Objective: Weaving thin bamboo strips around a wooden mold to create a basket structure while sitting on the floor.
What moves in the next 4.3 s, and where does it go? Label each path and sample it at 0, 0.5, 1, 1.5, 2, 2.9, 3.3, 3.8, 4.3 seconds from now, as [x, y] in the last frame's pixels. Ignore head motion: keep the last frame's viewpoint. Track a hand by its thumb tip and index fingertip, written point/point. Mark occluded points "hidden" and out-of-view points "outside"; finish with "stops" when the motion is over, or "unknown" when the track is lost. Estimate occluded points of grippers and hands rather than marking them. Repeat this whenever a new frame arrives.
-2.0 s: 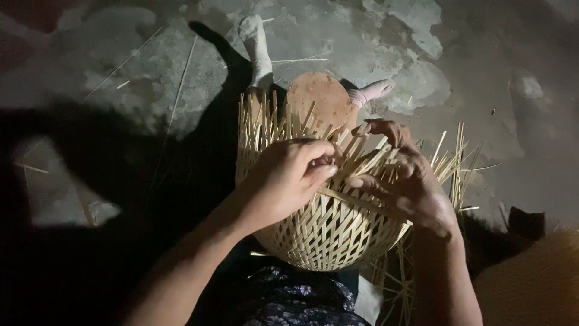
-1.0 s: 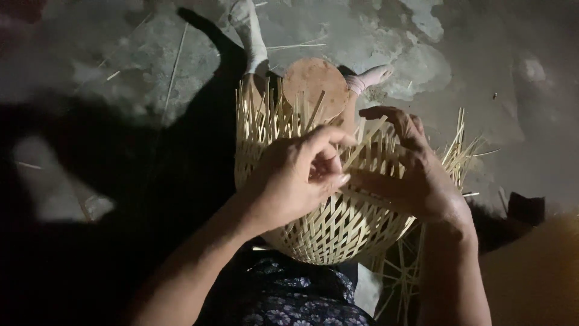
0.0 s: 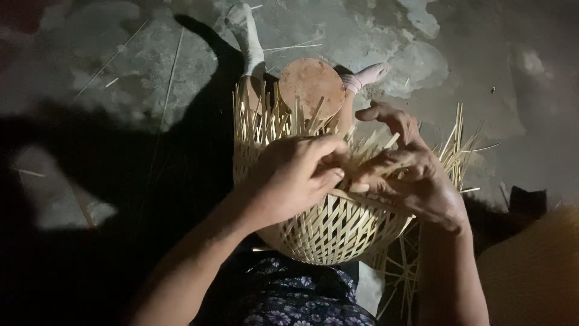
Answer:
woven bamboo basket: [327, 195] [330, 194] [332, 192] [330, 190] [335, 187] [332, 185] [333, 184] [336, 185] [339, 188]
left hand: [341, 173]/[342, 165] [347, 188]/[339, 182] [351, 179]/[351, 170] [347, 176]/[352, 170] [348, 176]/[345, 172] [344, 169]/[336, 166] [347, 176]/[337, 176] [351, 179]/[347, 173] [351, 170]/[343, 165]
right hand: [388, 159]/[366, 123] [377, 164]/[371, 119] [373, 177]/[375, 130] [378, 186]/[377, 173] [387, 169]/[383, 154] [383, 144]/[385, 111] [389, 172]/[390, 160] [380, 150]/[374, 117] [367, 165]/[372, 119]

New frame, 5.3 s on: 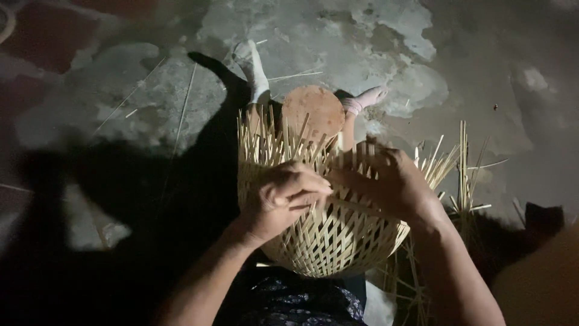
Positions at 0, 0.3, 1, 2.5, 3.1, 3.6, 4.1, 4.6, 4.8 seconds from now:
left hand: [329, 193]/[322, 190] [330, 191]/[324, 185] [312, 176]/[316, 166] [319, 181]/[323, 159] [321, 181]/[321, 174] [329, 193]/[326, 190] [323, 183]/[314, 166] [314, 186]/[311, 183] [322, 187]/[316, 164]
right hand: [342, 179]/[342, 162] [345, 194]/[352, 155] [342, 184]/[346, 160] [338, 188]/[344, 174] [333, 197]/[344, 172] [341, 192]/[342, 172] [339, 196]/[338, 173] [333, 199]/[338, 161] [326, 189]/[333, 157]

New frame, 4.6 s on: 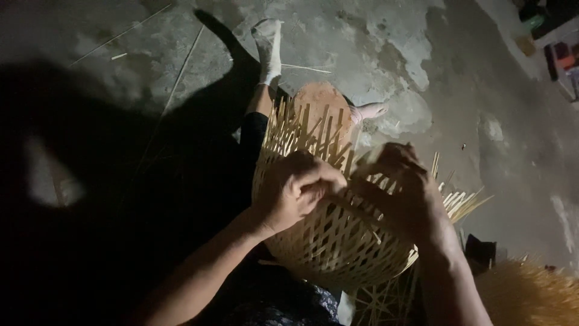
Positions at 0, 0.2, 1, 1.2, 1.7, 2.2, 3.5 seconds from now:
woven bamboo basket: [342, 216] [342, 215] [335, 209] [331, 208] [330, 207] [339, 210] [342, 213]
left hand: [334, 184]/[335, 180] [335, 186]/[338, 162] [314, 219]/[307, 196] [313, 222]/[307, 199] [311, 210]/[305, 189] [310, 192]/[317, 161] [293, 195]/[284, 157]
right hand: [348, 201]/[360, 165] [350, 190]/[374, 160] [354, 178]/[355, 172] [346, 180]/[350, 163] [343, 183]/[355, 165] [340, 187]/[347, 164] [332, 187]/[341, 158]

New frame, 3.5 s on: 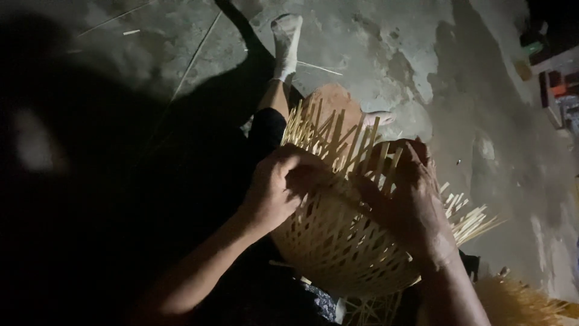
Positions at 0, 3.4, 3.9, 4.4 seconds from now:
woven bamboo basket: [355, 219] hidden hidden [377, 236]
long thin bamboo strip: hidden [403, 255] [409, 274] [389, 324]
right hand: [351, 193]/[363, 165] [379, 308]/[379, 305] [395, 319]/[402, 317] outside

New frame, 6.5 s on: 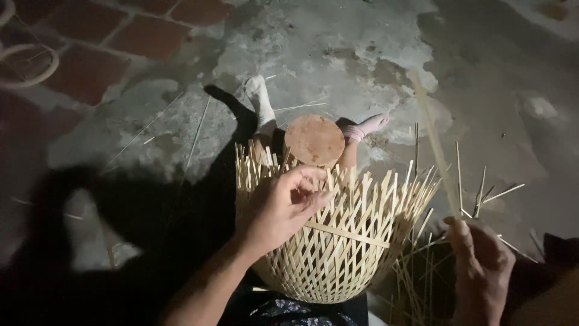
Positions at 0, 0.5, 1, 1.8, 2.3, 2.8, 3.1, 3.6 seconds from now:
long thin bamboo strip: [451, 195] [438, 202] [422, 209] [331, 213] [362, 216] [374, 214] [375, 216] [369, 218]
left hand: [327, 197]/[327, 185] [331, 196]/[334, 178] [324, 200]/[322, 199] [343, 224]/[347, 208] [334, 235]/[339, 222] [283, 190]/[287, 177] [300, 192]/[298, 183] [284, 198]/[287, 181]
right hand: [461, 222]/[451, 223] [454, 229]/[452, 224] [419, 215]/[399, 208] [349, 226]/[348, 208] [396, 226]/[403, 221] [416, 227]/[415, 222] [430, 231]/[426, 225] [408, 226]/[410, 224]

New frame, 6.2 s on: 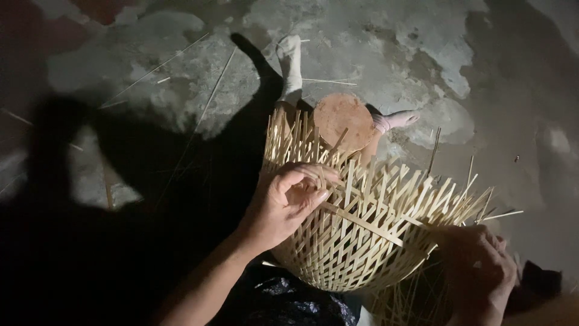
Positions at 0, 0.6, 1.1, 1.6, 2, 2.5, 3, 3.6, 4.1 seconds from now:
woven bamboo basket: [353, 219] [352, 218] [348, 218] [351, 221] [346, 221] [348, 224] [350, 223] [346, 222] [338, 221]
long thin bamboo strip: [403, 216] [402, 219] [412, 222] [412, 225] [424, 225] [427, 229] [417, 228] stops
left hand: [325, 193]/[330, 186] [305, 180]/[308, 158] [319, 172]/[319, 165] [308, 178]/[311, 175] [310, 167]/[316, 154] [310, 167]/[306, 171] [307, 171]/[304, 170] [310, 158]/[310, 157] [286, 168]/[286, 166]
right hand: [442, 280]/[444, 277] [454, 236]/[456, 234] [460, 241]/[466, 244] [453, 235]/[456, 239] [462, 241]/[468, 240] [459, 241]/[463, 239] [456, 242]/[458, 239] [449, 237]/[456, 238] [447, 246]/[447, 244]

